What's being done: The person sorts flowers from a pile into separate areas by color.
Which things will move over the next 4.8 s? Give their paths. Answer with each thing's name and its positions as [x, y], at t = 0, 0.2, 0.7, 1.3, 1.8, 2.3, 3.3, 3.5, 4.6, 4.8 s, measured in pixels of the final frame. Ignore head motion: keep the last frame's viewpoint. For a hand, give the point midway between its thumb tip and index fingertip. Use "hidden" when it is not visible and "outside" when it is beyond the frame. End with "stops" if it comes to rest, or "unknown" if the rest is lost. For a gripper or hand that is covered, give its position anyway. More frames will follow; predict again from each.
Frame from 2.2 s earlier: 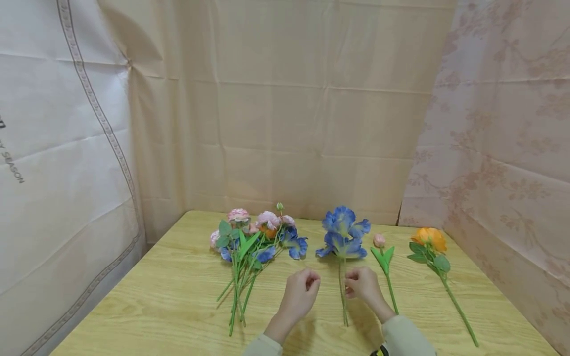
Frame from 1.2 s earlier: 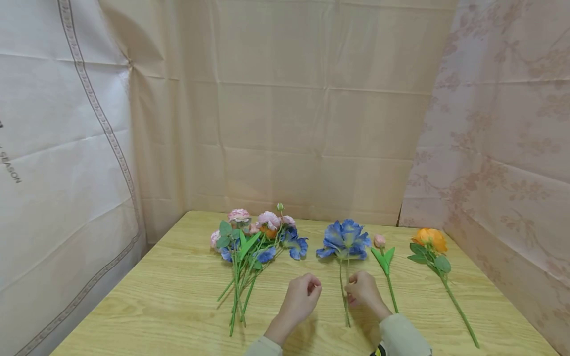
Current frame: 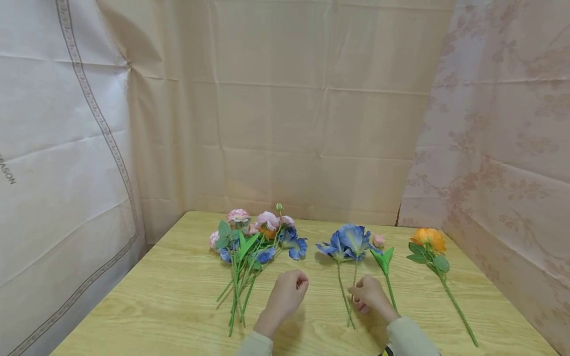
pink tulip: [240, 259] [240, 259] [240, 259] [239, 257] [237, 256] [235, 251] [237, 241] [244, 240] [299, 255] [305, 259]
left hand: [308, 282] [285, 268] [251, 271] [246, 278] [243, 280] [236, 265] [239, 254] [244, 251] [298, 273] [304, 277]
right hand: [354, 293] [354, 293] [351, 296] [350, 297] [350, 298] [349, 297] [349, 298] [349, 298] [322, 293] [315, 294]

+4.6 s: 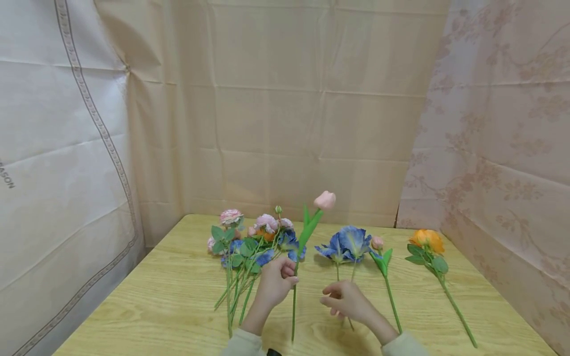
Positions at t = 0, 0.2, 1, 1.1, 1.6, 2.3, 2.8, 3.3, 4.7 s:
pink tulip: [298, 257] [304, 260] [314, 269] [314, 269] [328, 265] [377, 258] [389, 278] stops
left hand: [297, 275] [303, 279] [316, 287] [317, 287] [320, 290] [322, 300] [322, 305] [320, 307] [269, 268]
right hand: [322, 295] [315, 295] [313, 307] [314, 307] [328, 297] [375, 284] [394, 291] [395, 299] [395, 298]

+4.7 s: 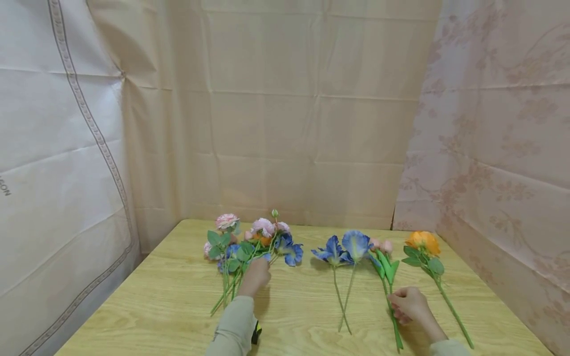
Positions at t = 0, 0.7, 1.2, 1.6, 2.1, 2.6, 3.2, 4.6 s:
blue iris: [281, 254] [281, 257] [278, 258] [274, 258] [264, 245] [268, 241] [270, 235] [308, 237]
left hand: [265, 272] [258, 275] [256, 276] [254, 276] [254, 273] [261, 274] [265, 274] [312, 290]
right hand: [391, 300] [388, 301] [387, 301] [386, 301] [386, 302] [384, 303] [378, 301] [333, 304]

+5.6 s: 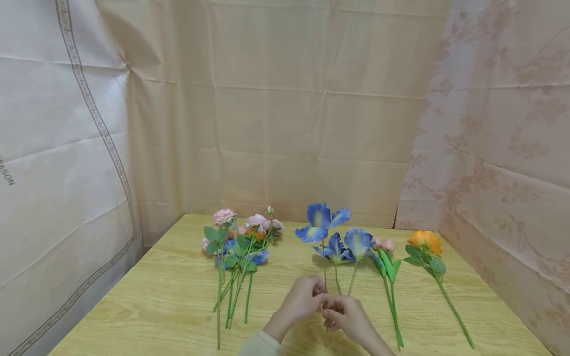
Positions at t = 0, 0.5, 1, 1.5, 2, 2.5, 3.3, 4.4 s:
blue iris: [322, 242] [347, 229] [347, 232] [340, 253] stops
left hand: [328, 296] [331, 302] [333, 307] [333, 312] [333, 315] [323, 307] [245, 278] [238, 290]
right hand: [322, 311] [340, 291] [343, 287] [345, 294] [347, 296] [346, 294] [342, 298] [340, 301]

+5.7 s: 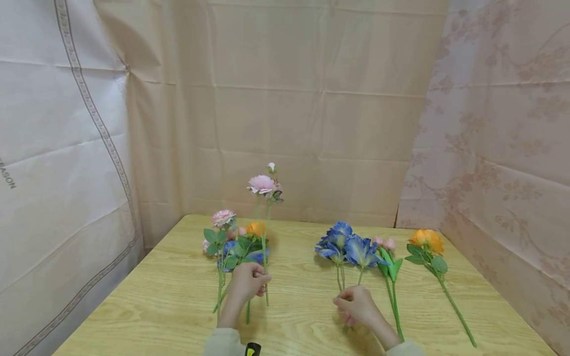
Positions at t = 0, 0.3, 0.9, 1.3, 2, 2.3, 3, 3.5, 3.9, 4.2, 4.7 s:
pink peony spray with bud: [265, 222] [279, 222] [304, 229] [308, 232] [300, 249] [300, 262] [301, 276] stops
left hand: [269, 278] [281, 282] [309, 298] [313, 303] [309, 305] [307, 306] [308, 311] [308, 312] [307, 313] [303, 310] [255, 295]
right hand: [335, 302] [330, 302] [311, 308] [306, 313] [309, 320] [310, 323] [314, 338] [310, 339] stops

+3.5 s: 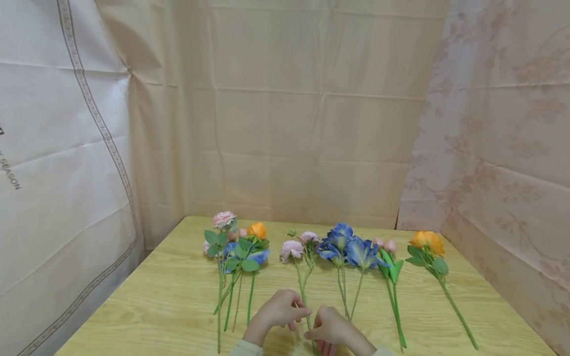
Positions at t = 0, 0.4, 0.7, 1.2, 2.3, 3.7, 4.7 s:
pink tulip: [253, 277] [253, 277] [253, 277] [253, 277] [261, 263] [337, 260] [349, 260]
left hand: [308, 314] [308, 314] [304, 311] [256, 297] [253, 295] [304, 315] [309, 320]
right hand: [311, 341] [311, 339] [311, 340] [311, 341] [311, 341] [309, 294] [342, 298]

